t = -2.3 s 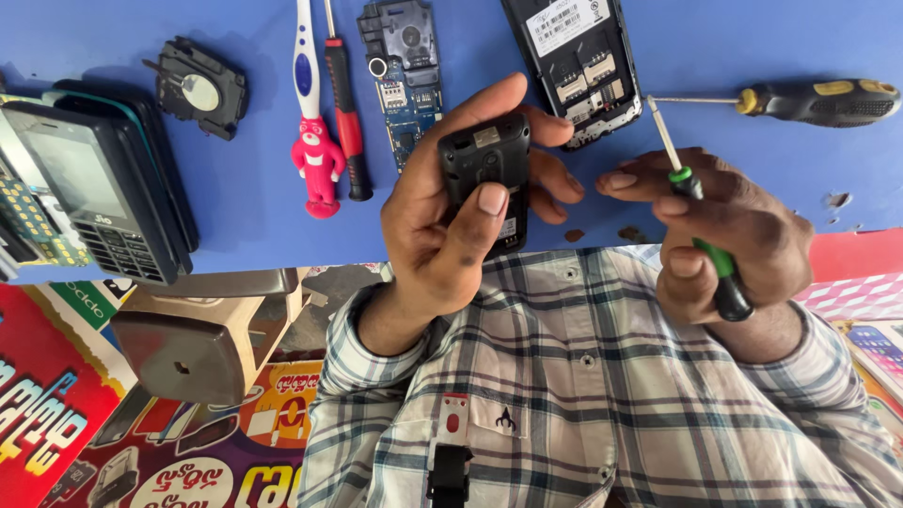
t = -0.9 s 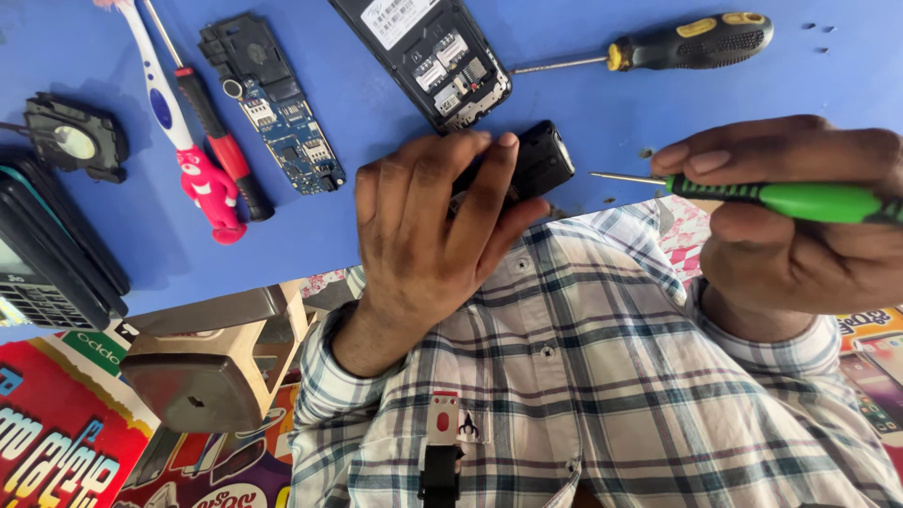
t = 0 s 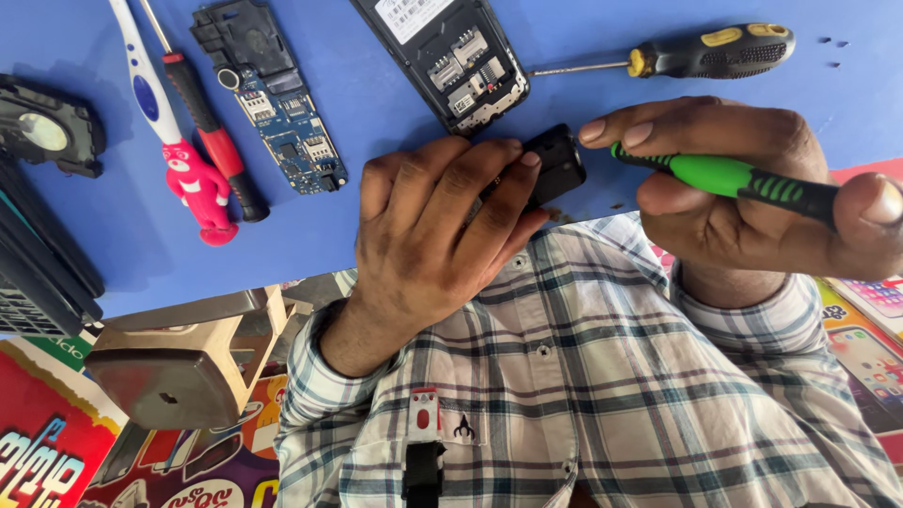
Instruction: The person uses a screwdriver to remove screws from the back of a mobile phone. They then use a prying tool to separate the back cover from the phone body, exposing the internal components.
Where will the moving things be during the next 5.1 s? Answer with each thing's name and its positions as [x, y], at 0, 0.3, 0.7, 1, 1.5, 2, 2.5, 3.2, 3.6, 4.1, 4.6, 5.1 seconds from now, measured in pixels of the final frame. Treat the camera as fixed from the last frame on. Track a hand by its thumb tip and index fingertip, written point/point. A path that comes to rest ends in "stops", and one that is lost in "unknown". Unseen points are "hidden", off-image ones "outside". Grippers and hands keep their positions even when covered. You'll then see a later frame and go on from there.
green and black screwdriver: [713, 175] [701, 184] [638, 218] [618, 235] [626, 221] [618, 252] [626, 212] [645, 213] [635, 198] [649, 207] [654, 209] [666, 189]
left hand: [540, 212]/[525, 164] [536, 207]/[526, 164] [537, 204]/[520, 166] [531, 207]/[515, 163] [528, 207]/[478, 213] [526, 209]/[493, 203] [523, 206]/[485, 204] [540, 199]/[488, 209] [548, 192]/[481, 221] [547, 195]/[494, 213] [545, 195]/[489, 217] [543, 195]/[484, 220]
right hand: [660, 191]/[676, 136] [618, 200]/[649, 141] [566, 228]/[681, 298] [618, 309]/[587, 199] [628, 310]/[632, 257] [586, 317]/[578, 262] [599, 269]/[628, 301] [628, 290]/[625, 267] [639, 287]/[642, 264] [626, 285]/[636, 263] [649, 297]/[659, 266] [648, 285]/[666, 260]

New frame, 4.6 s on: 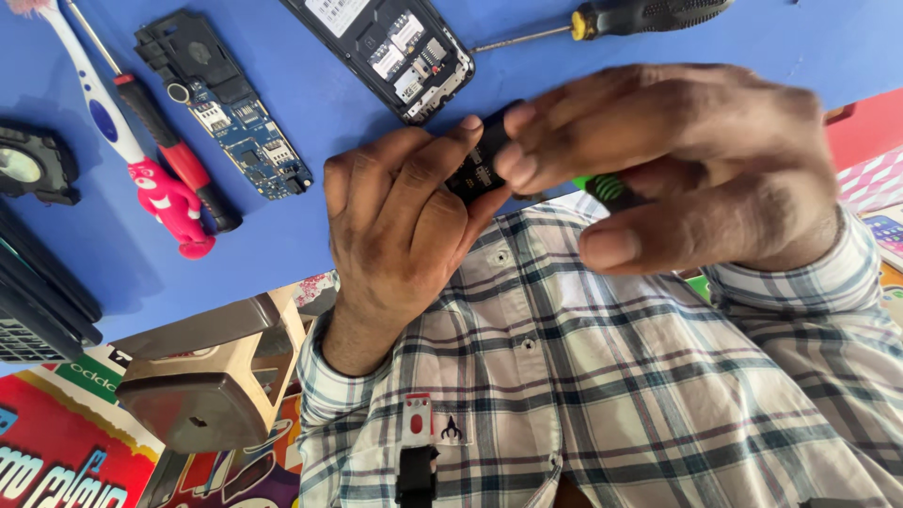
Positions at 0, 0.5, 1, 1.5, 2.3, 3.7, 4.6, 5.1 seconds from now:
small black mobile phone: [471, 162] [473, 163] [475, 160] [473, 159] [470, 161] [464, 160] [447, 165] [449, 164]
green and black screwdriver: [590, 181] [596, 159] [576, 181] [586, 171] [738, 92] [700, 134] [780, 148] [776, 155]
tiny screw: hidden hidden hidden hidden hidden [535, 98] [554, 89] [565, 83]
left hand: [505, 180]/[448, 209] [501, 181]/[444, 212] [500, 183]/[442, 212] [503, 187]/[447, 210] [525, 199]/[451, 204] [509, 188]/[459, 173] [535, 114]/[544, 98] [495, 207]/[453, 159]
right hand: [600, 273]/[596, 238] [598, 260]/[596, 231] [574, 282]/[590, 269] [593, 260]/[546, 165] [752, 106]/[711, 73] [695, 124]/[707, 88] [775, 149]/[778, 110] [793, 186]/[788, 108]

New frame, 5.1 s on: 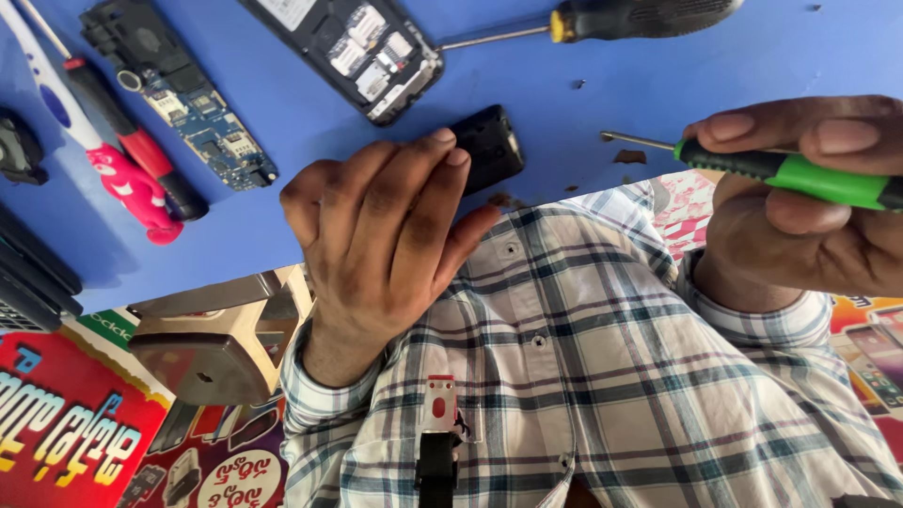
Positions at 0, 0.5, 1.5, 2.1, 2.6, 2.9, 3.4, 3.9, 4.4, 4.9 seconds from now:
green and black screwdriver: [811, 178] [683, 231] [588, 276] [605, 236] [589, 273] [572, 274] [569, 271] [580, 258] [587, 256] [578, 267]
left hand: [499, 210]/[455, 160] [480, 200]/[440, 149] [487, 201]/[443, 155] [479, 204]/[438, 154] [483, 202]/[440, 146] [484, 205]/[440, 162] [475, 206]/[437, 164] [473, 207]/[439, 165] [474, 202]/[440, 158] [474, 198]/[440, 161]
right hand: [827, 215]/[831, 124] [806, 268]/[665, 212] [610, 357]/[584, 288] [599, 280]/[620, 299] [631, 351]/[612, 349] [569, 365]/[566, 352] [541, 332]/[559, 372] [575, 321]/[604, 346] [576, 316]/[623, 340] [590, 344]/[596, 349]

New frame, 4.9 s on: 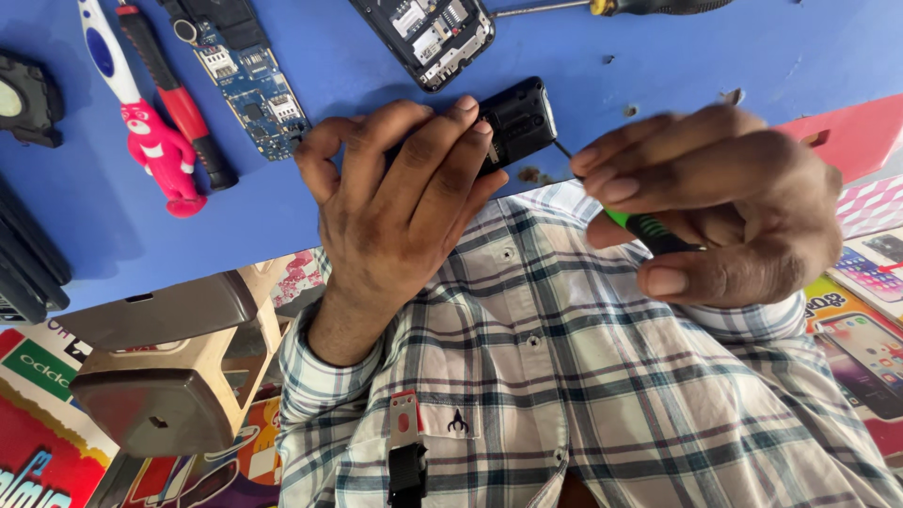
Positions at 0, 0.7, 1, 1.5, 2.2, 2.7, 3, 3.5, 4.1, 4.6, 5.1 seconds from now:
green and black screwdriver: [621, 212] [635, 189] [637, 185] [631, 191] [703, 175] [685, 177] [687, 179] [653, 190] [631, 198] [638, 186] [736, 161]
right hand: [626, 291]/[646, 277] [603, 248]/[644, 230] [610, 242]/[654, 218] [618, 256]/[665, 220] [676, 197]/[729, 177] [691, 189]/[773, 171] [684, 195]/[771, 178] [618, 181]/[700, 233] [617, 267]/[639, 250] [615, 261]/[668, 225] [733, 163]/[893, 136]

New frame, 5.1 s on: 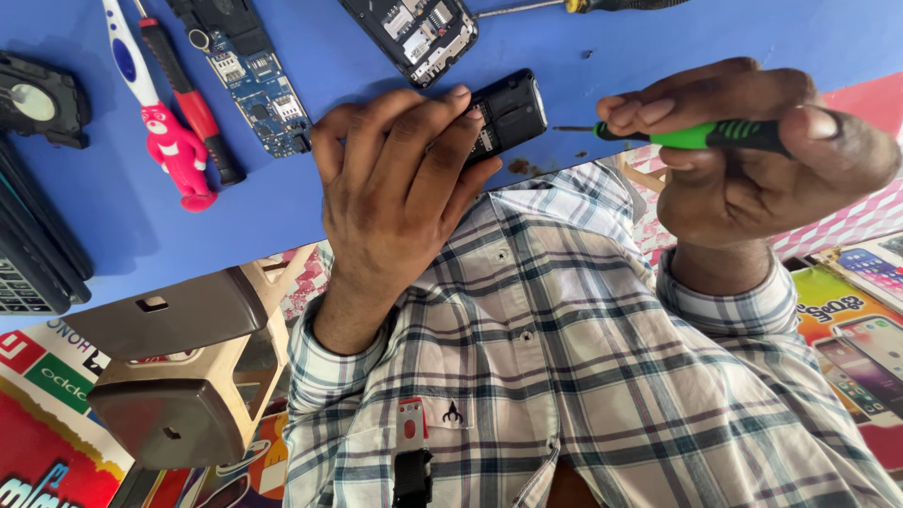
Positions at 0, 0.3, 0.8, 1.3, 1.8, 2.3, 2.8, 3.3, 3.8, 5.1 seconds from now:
small black mobile phone: [474, 128] [473, 126] [474, 126] [476, 128] [476, 126] [476, 125] [478, 108] [466, 128] [470, 113] [511, 131]
green and black screwdriver: [684, 135] [656, 147] [642, 160] [614, 175] [617, 170] [740, 108] [772, 67] [770, 70] [817, 30] [719, 95]
tiny screw: hidden hidden hidden hidden hidden [587, 100] [608, 69] [600, 66] [591, 62] [591, 62]
left hand: [495, 166]/[464, 118] [494, 165]/[464, 118] [495, 163]/[465, 116] [497, 165]/[470, 117] [497, 165]/[470, 117] [498, 157]/[469, 108] [558, 142]/[542, 113] [583, 83]/[588, 77] [553, 152]/[532, 116] [500, 215]/[461, 169]
right hand: [689, 140]/[802, 100] [661, 165]/[742, 139] [641, 169]/[716, 167] [581, 210]/[619, 216] [588, 207]/[620, 208] [729, 91]/[896, 41] [753, 61]/outside [748, 66]/outside [826, 38]/[870, 9] [718, 103]/[809, 58]

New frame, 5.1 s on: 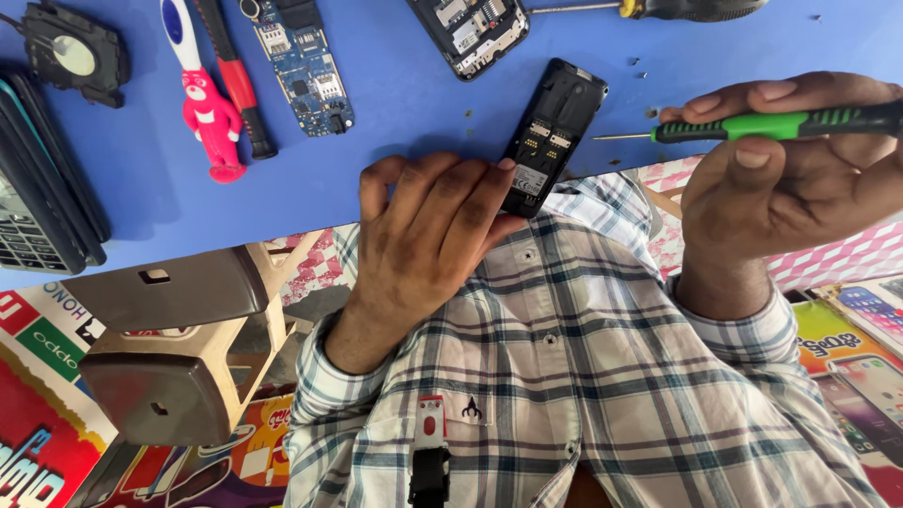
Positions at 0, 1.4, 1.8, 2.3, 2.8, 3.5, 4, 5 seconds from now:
small black mobile phone: [552, 138] [545, 118] [550, 110] [537, 124] [523, 139] [528, 136] [540, 122] [557, 117]
green and black screwdriver: [759, 126] [751, 168] [757, 166] [804, 169] [831, 157] [836, 156] [816, 156] [696, 180]
left hand: [529, 219]/[500, 169] [511, 190]/[481, 130] [517, 185]/[478, 122] [483, 158]/[478, 127] [459, 145]/[488, 100] [572, 219]/[526, 148] [519, 194]/[533, 155] [526, 212]/[516, 131]
right hand: [759, 133]/[850, 100] [763, 168]/[876, 141] [759, 178]/outside [808, 188]/[821, 137] [840, 180]/[863, 128] [845, 177]/[865, 134] [817, 175]/outside [694, 174]/[814, 186]

